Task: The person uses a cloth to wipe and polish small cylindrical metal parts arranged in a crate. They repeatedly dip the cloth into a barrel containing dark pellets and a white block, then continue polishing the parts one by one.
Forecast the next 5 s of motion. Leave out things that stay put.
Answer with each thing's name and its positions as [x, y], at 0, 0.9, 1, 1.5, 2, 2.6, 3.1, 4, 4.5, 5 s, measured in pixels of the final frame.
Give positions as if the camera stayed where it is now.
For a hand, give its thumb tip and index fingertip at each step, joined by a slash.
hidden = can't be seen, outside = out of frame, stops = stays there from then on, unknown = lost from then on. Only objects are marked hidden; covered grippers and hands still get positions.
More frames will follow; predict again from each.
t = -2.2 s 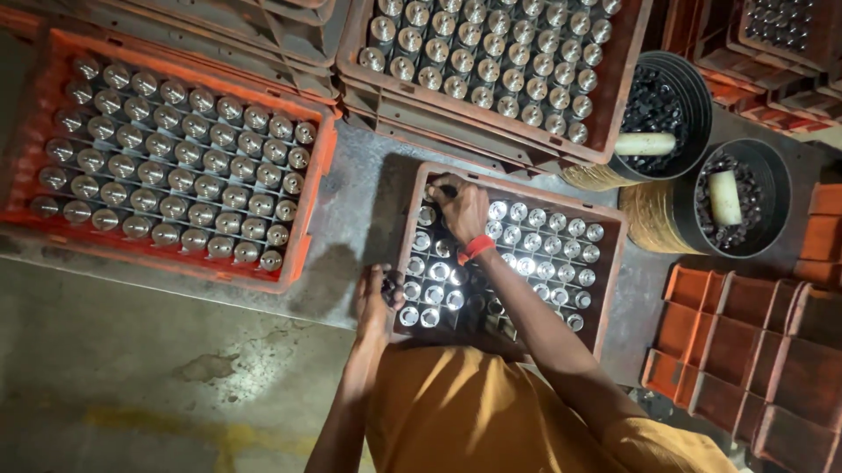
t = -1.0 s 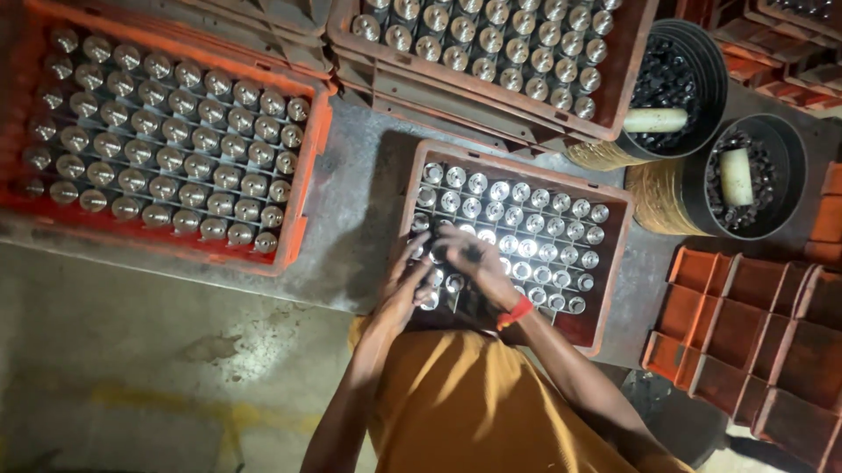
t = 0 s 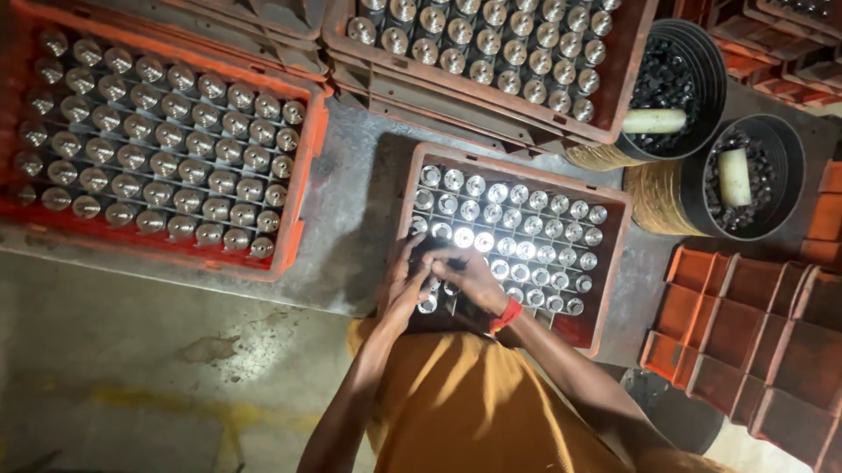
handful of small dark pellets: [420, 261] [418, 266] [413, 268] [410, 276] hidden hidden hidden hidden hidden hidden
handful of small dark pellets: hidden hidden hidden hidden hidden hidden hidden [696, 208] [468, 292] [410, 291]
left hand: [423, 257]/[423, 241] [428, 264]/[424, 246] [426, 260]/[429, 248] [355, 249]/[412, 218] [375, 240]/[416, 211] [344, 267]/[388, 228] [345, 310]/[388, 263] [342, 346]/[380, 310] [445, 266]/[468, 267] [410, 265]/[418, 272]
right hand: [430, 266]/[424, 257] [437, 269]/[433, 263] [446, 269]/[444, 259] [461, 227]/[465, 220] [449, 260]/[453, 248] [481, 199]/[482, 192] [698, 162]/[693, 160] [718, 181]/[718, 174] [472, 280]/[468, 273] [482, 204]/[487, 197]

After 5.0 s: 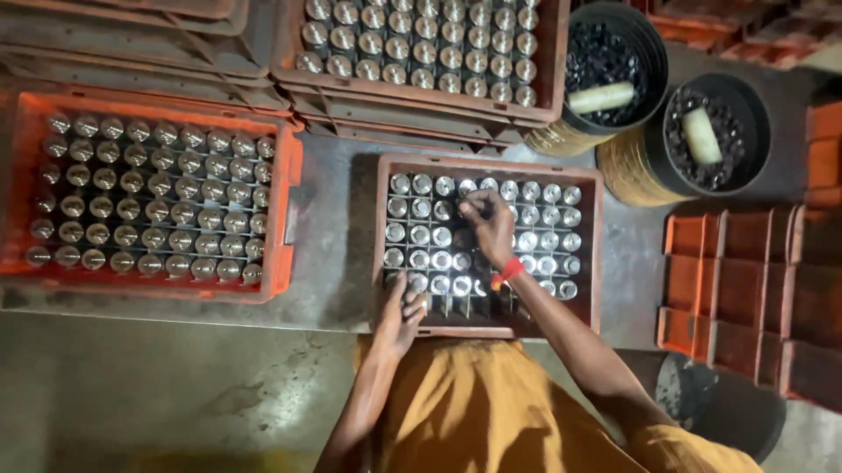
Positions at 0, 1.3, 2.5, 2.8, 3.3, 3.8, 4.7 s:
handful of small dark pellets: [407, 301] [411, 308] [416, 303] [436, 303] [414, 308] [431, 315] [438, 307]
left hand: [403, 275]/[412, 281] [407, 286]/[416, 282] [417, 283]/[424, 270] [448, 291]/[448, 271] [409, 292]/[420, 286] [433, 293]/[438, 299] [433, 281]/[446, 280]
right hand: [460, 205]/[465, 198] [456, 238]/[460, 233] [476, 205]/[474, 200] [453, 309]/[446, 297] [472, 195]/[473, 183] [485, 253]/[477, 253] [485, 232]/[486, 228]

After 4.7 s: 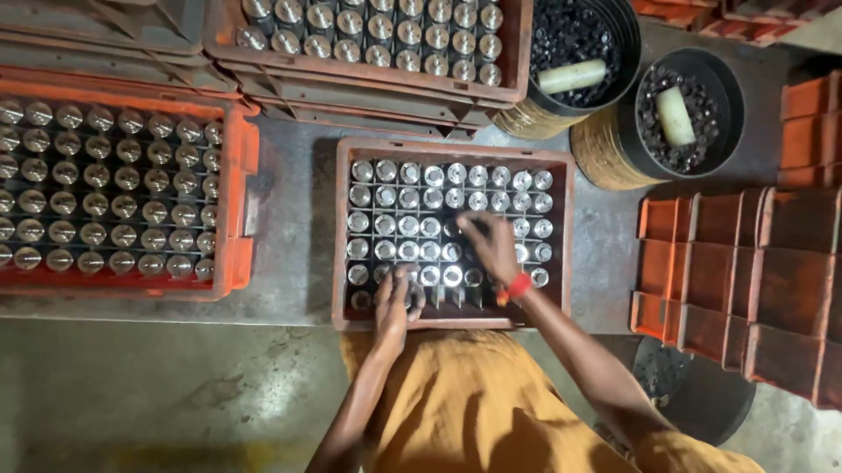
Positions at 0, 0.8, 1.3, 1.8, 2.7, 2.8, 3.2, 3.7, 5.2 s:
handful of small dark pellets: hidden hidden hidden hidden hidden hidden hidden [658, 129] [398, 278]
left hand: [403, 270]/[418, 269] [398, 271]/[406, 269] [407, 268]/[418, 262] [404, 280]/[409, 274] [420, 290]/[421, 285] [404, 290]/[401, 282] [382, 302]/[373, 295] [408, 316]/[406, 308] [383, 261]/[396, 263]
right hand: [456, 218]/[457, 214] [458, 190]/[461, 185] [446, 225]/[446, 220] [476, 195]/[469, 183] [467, 223]/[472, 216] [504, 202]/[507, 198] [626, 121]/[625, 130] [645, 116]/[647, 117] [482, 204]/[485, 196]

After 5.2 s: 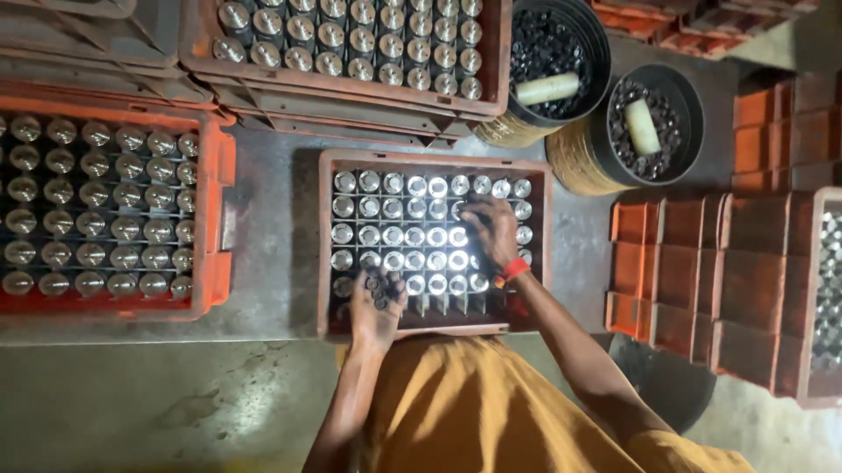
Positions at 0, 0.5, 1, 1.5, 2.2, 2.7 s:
handful of small dark pellets: [380, 288] [423, 293] [425, 290] [418, 284] [424, 295] [435, 290]
left hand: [364, 271]/[377, 272] [406, 276]/[417, 277] [417, 264]/[424, 267] [412, 263]/[413, 263] [420, 275]/[423, 273] [432, 264]/[436, 258]
right hand: [461, 211]/[464, 204] [449, 274]/[441, 263] [469, 222]/[470, 216] [461, 185]/[463, 176] [469, 235]/[471, 230] [469, 242]/[474, 229]

